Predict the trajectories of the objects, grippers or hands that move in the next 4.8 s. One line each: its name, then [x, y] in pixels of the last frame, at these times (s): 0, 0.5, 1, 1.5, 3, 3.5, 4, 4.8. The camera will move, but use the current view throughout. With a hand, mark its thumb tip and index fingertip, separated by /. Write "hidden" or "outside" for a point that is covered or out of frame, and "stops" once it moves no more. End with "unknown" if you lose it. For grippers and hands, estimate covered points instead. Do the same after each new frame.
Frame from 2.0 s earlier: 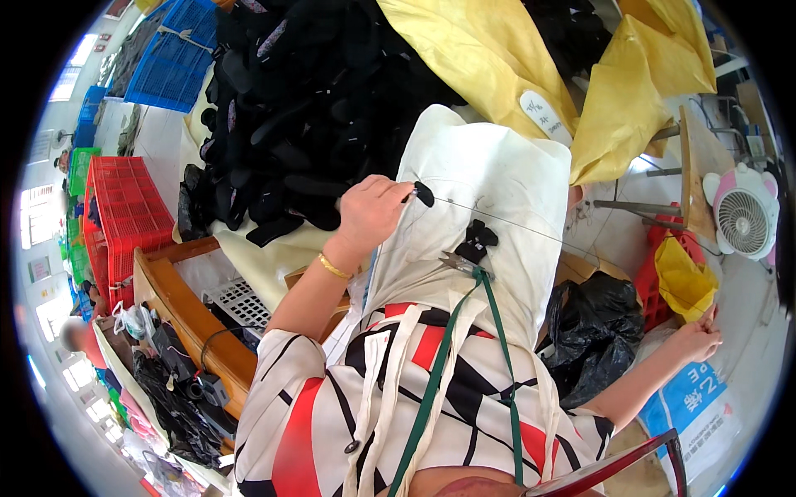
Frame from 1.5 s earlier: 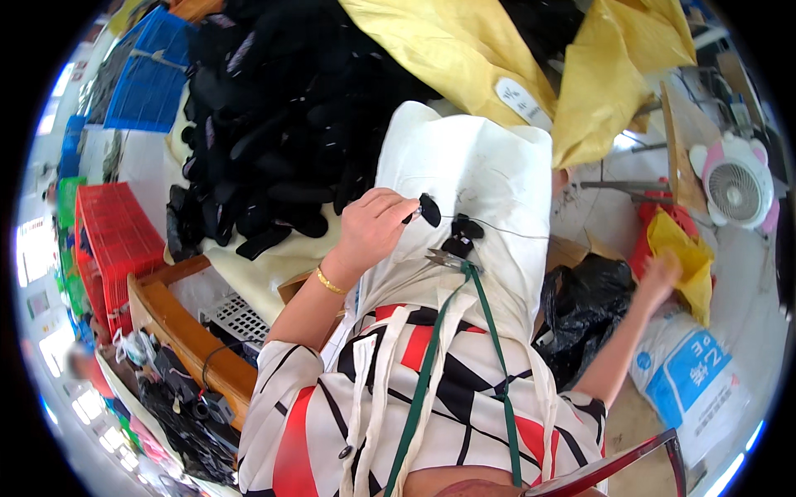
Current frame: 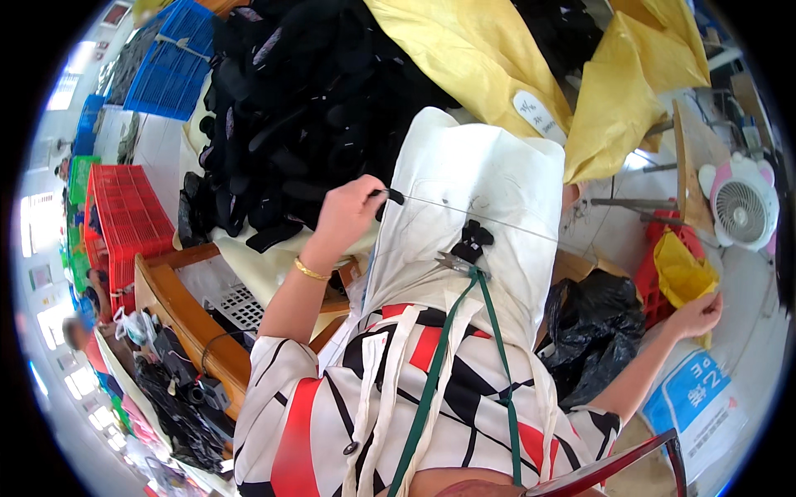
small black bow with rhinestone: [389, 195] [481, 229] [502, 201] [485, 205] hidden hidden hidden hidden
black cloth shoe: hidden hidden hidden [357, 139] [433, 225] stops
sewing needle with black thread: [718, 294] [494, 226] [508, 200] [497, 202] [472, 225] [456, 235] stops
left hand: [385, 196]/[384, 192] [479, 232]/[477, 233] [369, 169]/[360, 165] [330, 129]/[338, 128] [440, 224]/[442, 225] [437, 232]/[439, 229] [441, 229]/[443, 226] [443, 228]/[443, 230]
right hand: [712, 289]/[716, 292] [499, 231]/[499, 226] [513, 197]/[507, 196] [499, 203]/[493, 205] [476, 236]/[474, 229] [463, 248]/[460, 247] stops

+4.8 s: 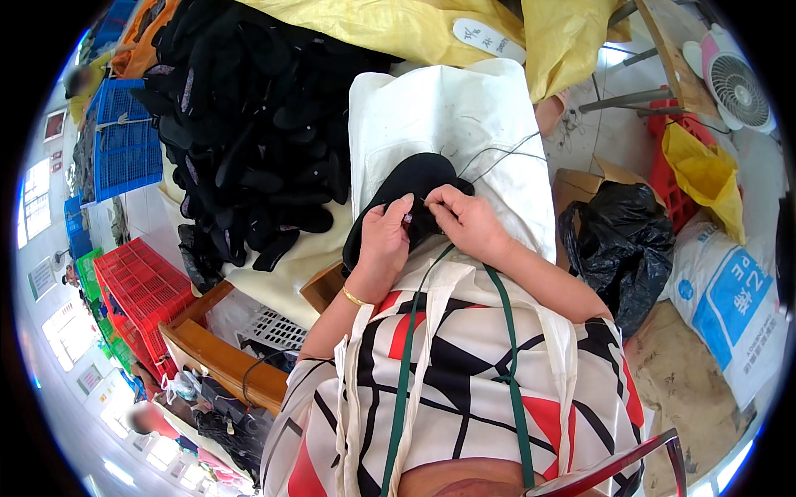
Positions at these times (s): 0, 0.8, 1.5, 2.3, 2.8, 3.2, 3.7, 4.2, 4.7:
small black bow with rhinestone: hidden hidden hidden [431, 170] [428, 188] [432, 186] [435, 186] [434, 186] [441, 192]
black cloth shoe: [400, 196] [398, 197] [384, 159] [443, 152] [438, 150] [438, 150] [435, 145] stops
sewing needle with black thread: [423, 203] [423, 195] [444, 173] [586, 176] [492, 187] [511, 158] [448, 184] stops
left hand: [409, 196]/[409, 198] [413, 192]/[415, 198] [431, 183]/[417, 173] [426, 177]/[432, 149] [436, 193]/[429, 189] [427, 178]/[432, 181] [425, 177]/[431, 179] [426, 177]/[431, 180] [435, 182]/[436, 177]
right hand: [435, 208]/[434, 204] [430, 197]/[435, 189] [451, 161]/[450, 171] [593, 166]/[595, 153] [491, 197]/[499, 193] [506, 177]/[506, 171] [463, 195]/[458, 189] [463, 194]/[456, 189] [460, 195]/[458, 196]

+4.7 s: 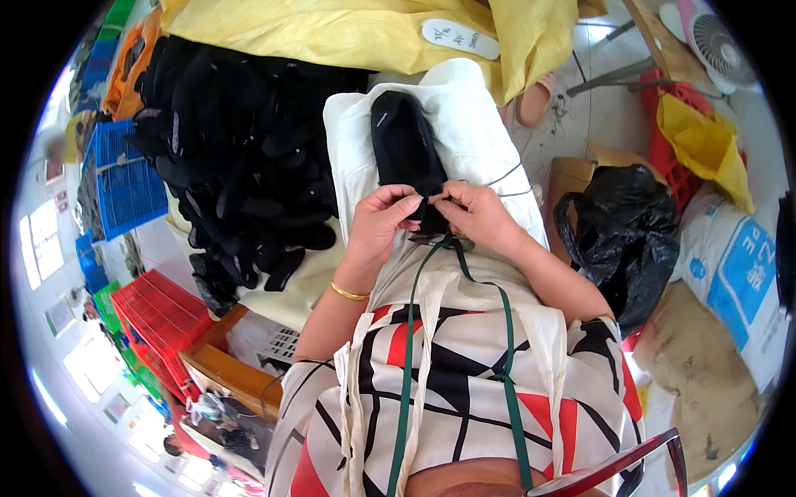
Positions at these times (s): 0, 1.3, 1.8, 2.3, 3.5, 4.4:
small black bow with rhinestone: [420, 205] [420, 209] [422, 216] [423, 219] [414, 238] [415, 239]
black cloth shoe: [408, 155] [401, 156] [407, 159] [411, 159] [406, 177] [406, 177]
sewing needle with black thread: [430, 198] [425, 201] [694, 108] hidden [417, 228] [415, 228]
left hand: [413, 197]/[415, 191] [432, 211]/[428, 199] [428, 218]/[424, 211] [427, 219]/[424, 213] [406, 248]/[406, 239] [405, 246]/[404, 236]
right hand: [440, 206]/[439, 207] [431, 205]/[436, 202] [726, 106]/[723, 121] unknown

